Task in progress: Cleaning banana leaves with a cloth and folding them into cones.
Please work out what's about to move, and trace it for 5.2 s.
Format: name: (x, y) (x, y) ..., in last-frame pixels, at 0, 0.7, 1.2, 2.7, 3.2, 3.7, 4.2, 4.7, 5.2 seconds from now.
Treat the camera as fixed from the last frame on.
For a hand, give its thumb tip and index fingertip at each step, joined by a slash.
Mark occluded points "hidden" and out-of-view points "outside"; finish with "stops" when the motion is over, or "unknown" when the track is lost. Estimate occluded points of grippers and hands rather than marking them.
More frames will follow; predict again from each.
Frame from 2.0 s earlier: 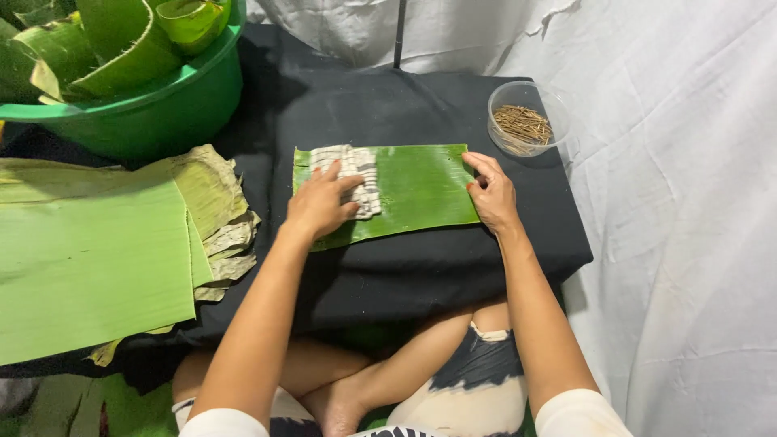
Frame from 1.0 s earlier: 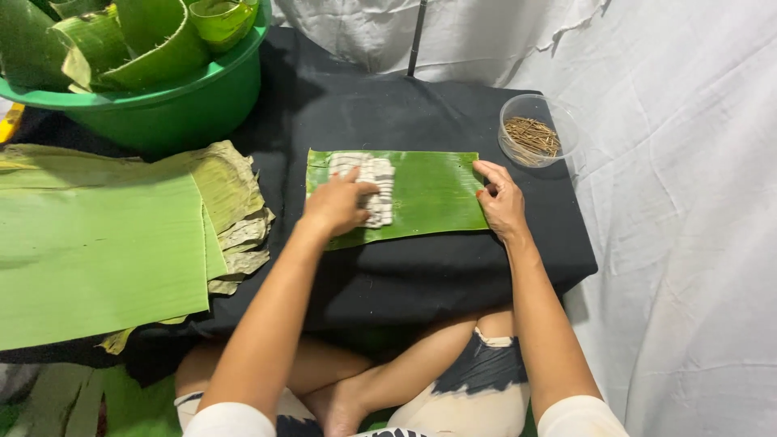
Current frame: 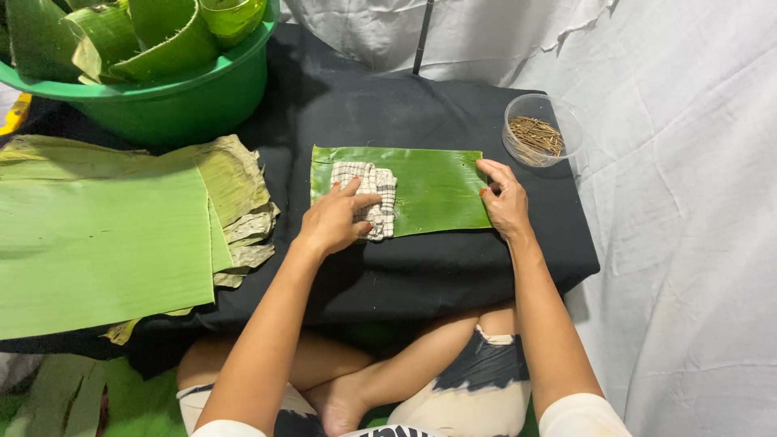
green banana leaf piece: (401, 192) (392, 191) (383, 188) (397, 196) (396, 183) (406, 170) (399, 186) (397, 181) (396, 192)
white checked cloth: (365, 199) (435, 188) (398, 185) (505, 197) stops
left hand: (368, 228)/(381, 199) (430, 215)/(422, 173) (359, 213)/(357, 185) (323, 195)/(311, 147) (320, 182)/(290, 134) (324, 168)/(321, 159) (316, 193)/(327, 156) (328, 195)/(322, 158) (313, 191)/(315, 130)
right hand: (483, 194)/(477, 162) (453, 196)/(464, 170) (408, 191)/(407, 174) (476, 186)/(487, 163) (487, 174)/(490, 167) (513, 151)/(515, 139) (481, 184)/(480, 170) (466, 198)/(478, 181) (463, 192)/(466, 178)

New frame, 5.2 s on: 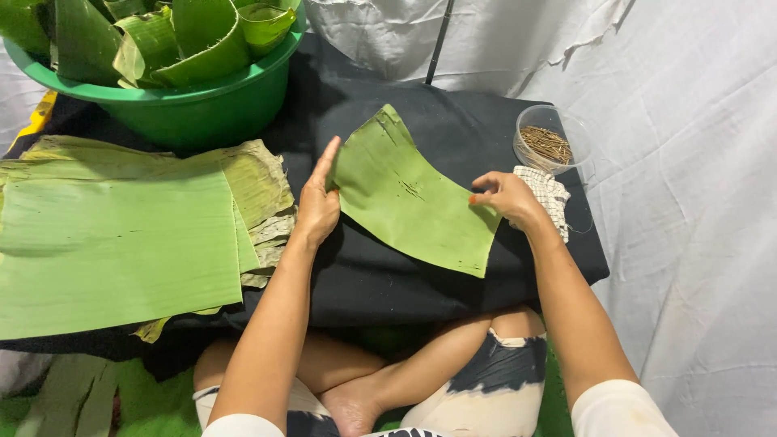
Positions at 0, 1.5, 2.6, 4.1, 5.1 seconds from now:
green banana leaf piece: (410, 198) (415, 192) (419, 192) (430, 189) (433, 189)
white checked cloth: (545, 199) (545, 199) (524, 174) (364, 170) (377, 168)
left hand: (332, 195)/(338, 136) (342, 182)/(309, 142) (336, 199)/(339, 161) (338, 204)/(343, 166) (335, 205)/(340, 166)
right hand: (474, 200)/(476, 187) (474, 196)/(509, 164) (524, 204)/(515, 180) (382, 199)/(360, 178) (392, 195)/(369, 175)

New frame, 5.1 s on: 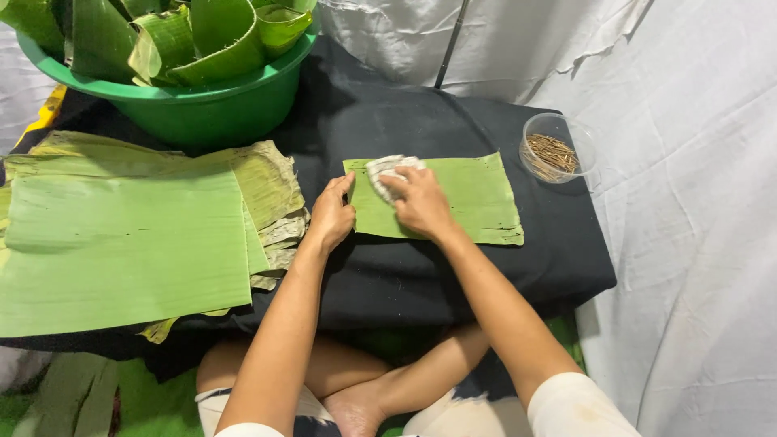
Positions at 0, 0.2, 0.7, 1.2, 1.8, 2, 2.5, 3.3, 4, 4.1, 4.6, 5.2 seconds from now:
green banana leaf piece: (447, 198) (427, 202) (443, 200) (430, 198) (443, 198) (443, 199) (449, 194) (444, 201) (444, 205) (437, 205) (425, 199) (451, 199)
white checked cloth: (393, 176) (449, 174) (391, 186) (492, 196) (407, 207) (407, 207) (434, 209) (403, 191) (418, 219) (391, 218) (462, 211) (423, 189)
left hand: (348, 211)/(354, 172) (347, 214)/(353, 174) (350, 210)/(354, 171) (350, 210)/(354, 171) (347, 207)/(355, 170) (357, 198)/(357, 174) (450, 226)/(435, 195) (422, 203)/(415, 183) (434, 235)/(425, 209) (413, 234)/(401, 208) (481, 228)/(472, 201) (446, 202)/(434, 178)
right hand: (405, 202)/(383, 182) (456, 196)/(436, 175) (401, 211)/(381, 190) (489, 218)/(475, 193) (467, 200)/(462, 180) (513, 202)/(515, 185) (519, 208)/(524, 181) (519, 210)/(517, 179) stops

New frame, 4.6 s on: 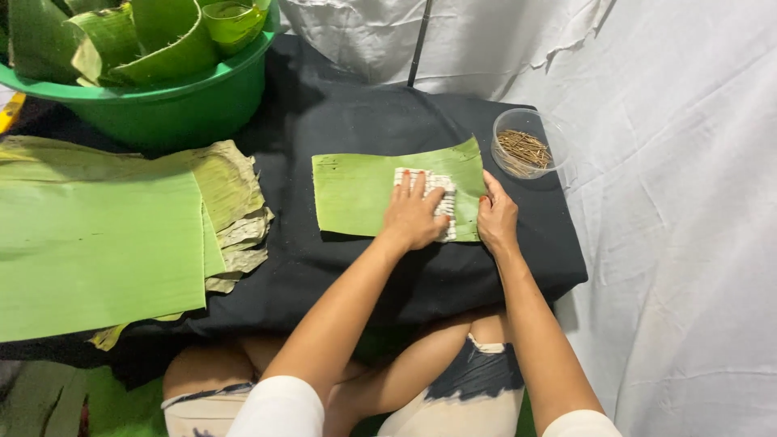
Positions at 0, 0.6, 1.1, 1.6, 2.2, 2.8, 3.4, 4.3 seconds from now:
green banana leaf piece: (391, 192) (417, 191) (386, 190) (389, 187) (382, 207) (372, 214) (368, 217) (368, 196)
white checked cloth: (429, 203) (389, 182) (418, 189) (416, 175) (489, 191) stops
left hand: (446, 218)/(437, 192) (411, 194)/(399, 170) (339, 181)/(325, 140) (321, 198)/(317, 164) (309, 184)/(313, 174) (337, 197)/(341, 178) (320, 183)/(336, 166) (317, 174)/(326, 150)
right hand: (484, 201)/(481, 169) (482, 200)/(480, 168) (482, 196)/(483, 166) (415, 208)/(408, 188) (447, 186)/(449, 160) (440, 168)/(441, 159) (445, 170)/(444, 160) (414, 173)/(420, 177)

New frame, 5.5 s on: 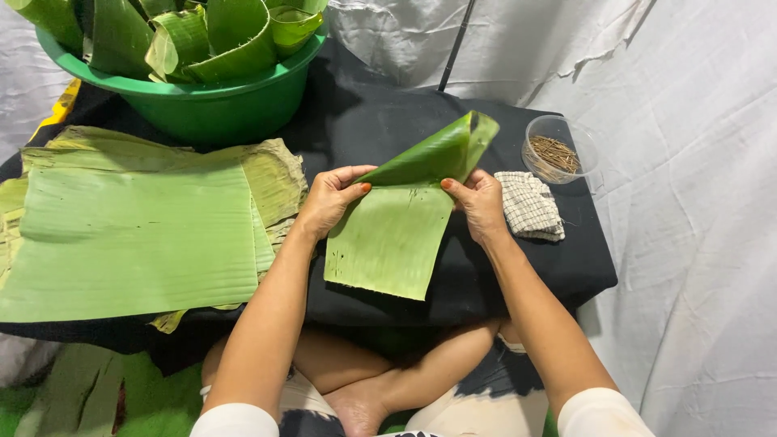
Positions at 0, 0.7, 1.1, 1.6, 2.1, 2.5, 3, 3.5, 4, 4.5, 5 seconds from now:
green banana leaf piece: (407, 204) (413, 217) (422, 207) (430, 221) (423, 223) (421, 221) (424, 212) (429, 209) (431, 179) (461, 190) (438, 152)
left hand: (372, 187)/(376, 167) (365, 191)/(376, 172) (368, 191)/(381, 176) (375, 202)/(383, 187) (369, 199)/(376, 182) (370, 197)/(384, 185) (372, 199)/(378, 178) (374, 196)/(380, 183) (370, 190)/(371, 168) (384, 207)/(388, 188) (385, 207)/(385, 160)
right hand: (445, 181)/(456, 168) (462, 175)/(451, 164) (457, 180)/(448, 166) (452, 208)/(452, 187) (454, 211)/(449, 197) (450, 207)/(442, 192) (458, 207)/(452, 183) (463, 197)/(448, 180) (461, 174)/(453, 164) (465, 171)/(449, 161) (479, 162)/(464, 160)

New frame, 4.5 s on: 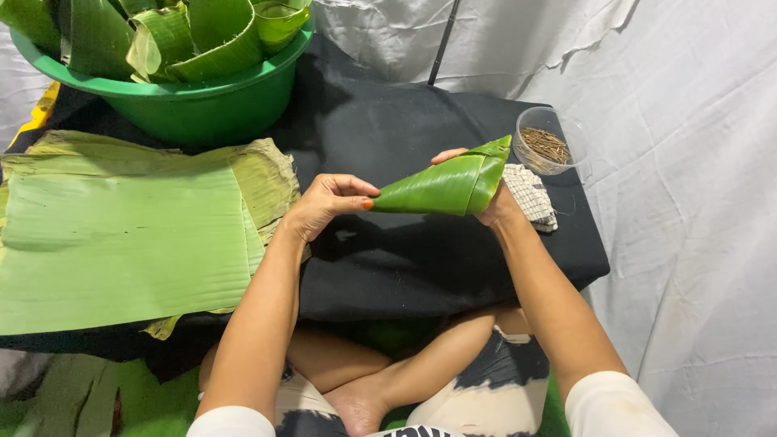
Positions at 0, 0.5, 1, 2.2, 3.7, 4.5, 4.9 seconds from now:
green banana leaf piece: (447, 185) (422, 148) (431, 138) (405, 203) (482, 150) (475, 150) (448, 148)
small wooden pin: hidden hidden hidden hidden hidden (499, 151) (471, 154)
left hand: (371, 205)/(374, 186) (372, 205)/(371, 158) (398, 214)/(407, 160) (408, 198)/(406, 175) (490, 153)/(495, 141) (486, 151)/(490, 138) (459, 154)/(465, 138)
right hand: (450, 166)/(434, 157) (463, 156)/(448, 154) (433, 160)/(441, 155) (436, 210)/(437, 194) (542, 171)/(545, 171) (509, 157)/(504, 153) (475, 161)/(475, 157)

